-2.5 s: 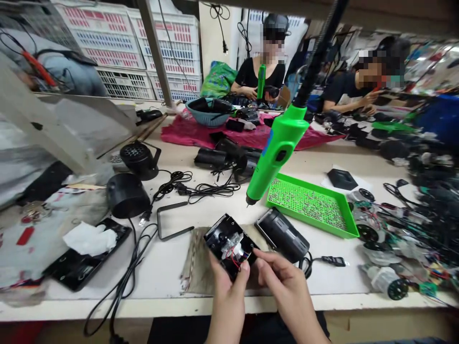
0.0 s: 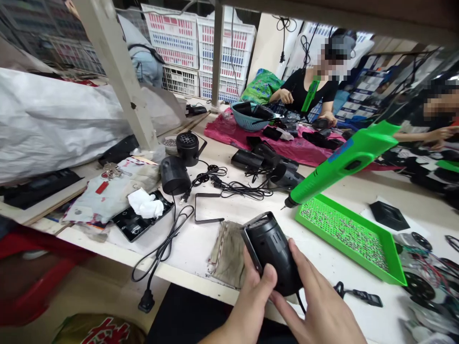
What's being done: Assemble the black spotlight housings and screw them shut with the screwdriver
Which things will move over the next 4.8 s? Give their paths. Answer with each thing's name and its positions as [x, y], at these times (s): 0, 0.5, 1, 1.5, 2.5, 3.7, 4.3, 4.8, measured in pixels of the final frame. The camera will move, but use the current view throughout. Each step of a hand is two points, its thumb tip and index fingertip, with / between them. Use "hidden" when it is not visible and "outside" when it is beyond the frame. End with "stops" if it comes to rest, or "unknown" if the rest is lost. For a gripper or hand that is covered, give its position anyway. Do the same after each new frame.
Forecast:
black spotlight housing with cord: [273, 254] [269, 251] [263, 243] [293, 269] [301, 284] [300, 285] [296, 275] [264, 239]
black housing cover shell: [275, 252] [270, 249] [265, 242] hidden hidden hidden hidden hidden
left hand: [266, 260]/[256, 234] [278, 256]/[258, 234] [266, 242]/[259, 234] [306, 281]/[289, 252] [320, 331]/[303, 267] [315, 327]/[286, 251] [312, 311]/[281, 245] [270, 242]/[271, 235]
right hand: [279, 285]/[293, 242] [295, 290]/[293, 249] [297, 279]/[293, 286] [319, 286]/[288, 250] [328, 261]/[298, 233] [293, 244]/[286, 246] [288, 231]/[283, 235] [283, 249]/[278, 226]

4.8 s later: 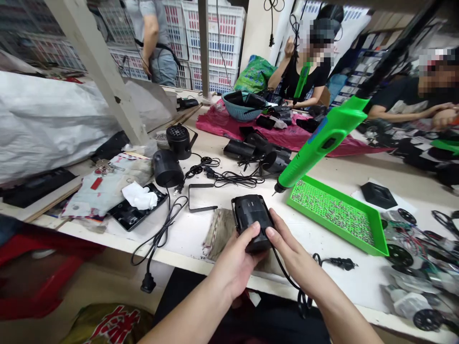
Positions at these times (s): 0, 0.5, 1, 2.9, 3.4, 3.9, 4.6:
black spotlight housing with cord: [253, 222] [263, 231] [277, 251] [279, 232] [265, 236] [256, 239] [260, 247]
green electric screwdriver: [321, 143] [321, 143] [321, 143] [321, 143] [321, 143] [302, 144] outside
left hand: [257, 223]/[260, 217] [277, 246]/[266, 225] [290, 281]/[268, 232] unknown
right hand: [269, 227]/[268, 209] [279, 233]/[280, 202] [262, 219]/[267, 228] [299, 277]/[283, 219] [320, 217]/[323, 192] [325, 140]/[282, 136] [390, 202]/[371, 185]

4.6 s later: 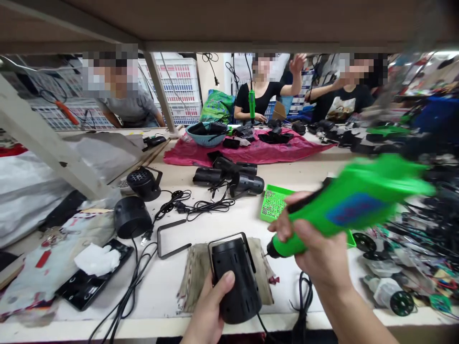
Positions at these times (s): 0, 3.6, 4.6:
black spotlight housing with cord: [235, 279] [243, 275] [260, 284]
green electric screwdriver: [344, 205] [334, 306] [346, 236]
left hand: [230, 268]/[227, 252] [244, 263]/[245, 259] [273, 305]/[240, 251]
right hand: [293, 219]/[287, 202] [348, 333]/[318, 281] [337, 234]/[331, 203]

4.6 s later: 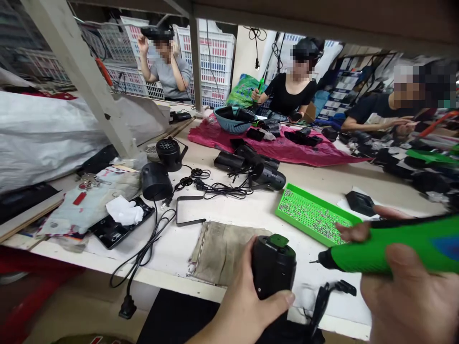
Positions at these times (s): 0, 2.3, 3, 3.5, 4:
black spotlight housing with cord: [273, 271] [246, 270] [245, 265] [242, 263] [251, 269]
green electric screwdriver: [398, 248] [260, 158] [401, 261] [347, 280] [323, 279]
left hand: [286, 294]/[256, 238] [247, 254]/[235, 227] [243, 252]/[226, 225] [246, 251]/[231, 228] [257, 262]/[243, 231]
right hand: [390, 244]/[385, 212] [244, 186]/[274, 148] [451, 260]/[414, 207] [361, 326]/[302, 236] [328, 255]/[290, 244]

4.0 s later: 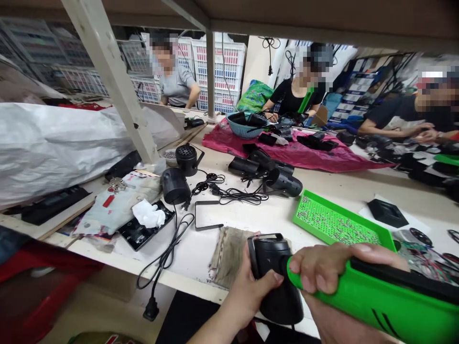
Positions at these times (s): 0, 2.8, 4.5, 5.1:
black spotlight housing with cord: [275, 278] [277, 276] hidden [269, 264]
green electric screwdriver: [377, 296] [395, 195] [297, 162] [297, 162]
left hand: [283, 272]/[263, 238] [273, 265]/[261, 237] unknown
right hand: [380, 271]/[332, 256] [415, 216]/[387, 195] [200, 192]/[202, 187] [278, 244]/[280, 250]

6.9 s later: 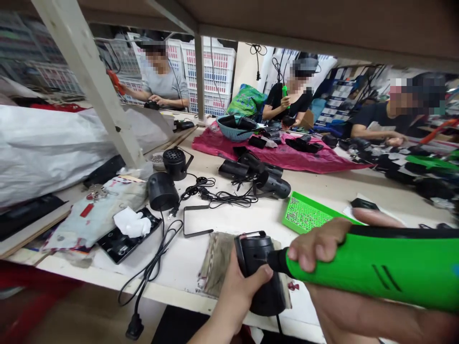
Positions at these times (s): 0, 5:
black spotlight housing with cord: [260, 272] [273, 175]
green electric screwdriver: [373, 268] [235, 182]
left hand: [270, 265]/[253, 240] [281, 184]/[281, 172]

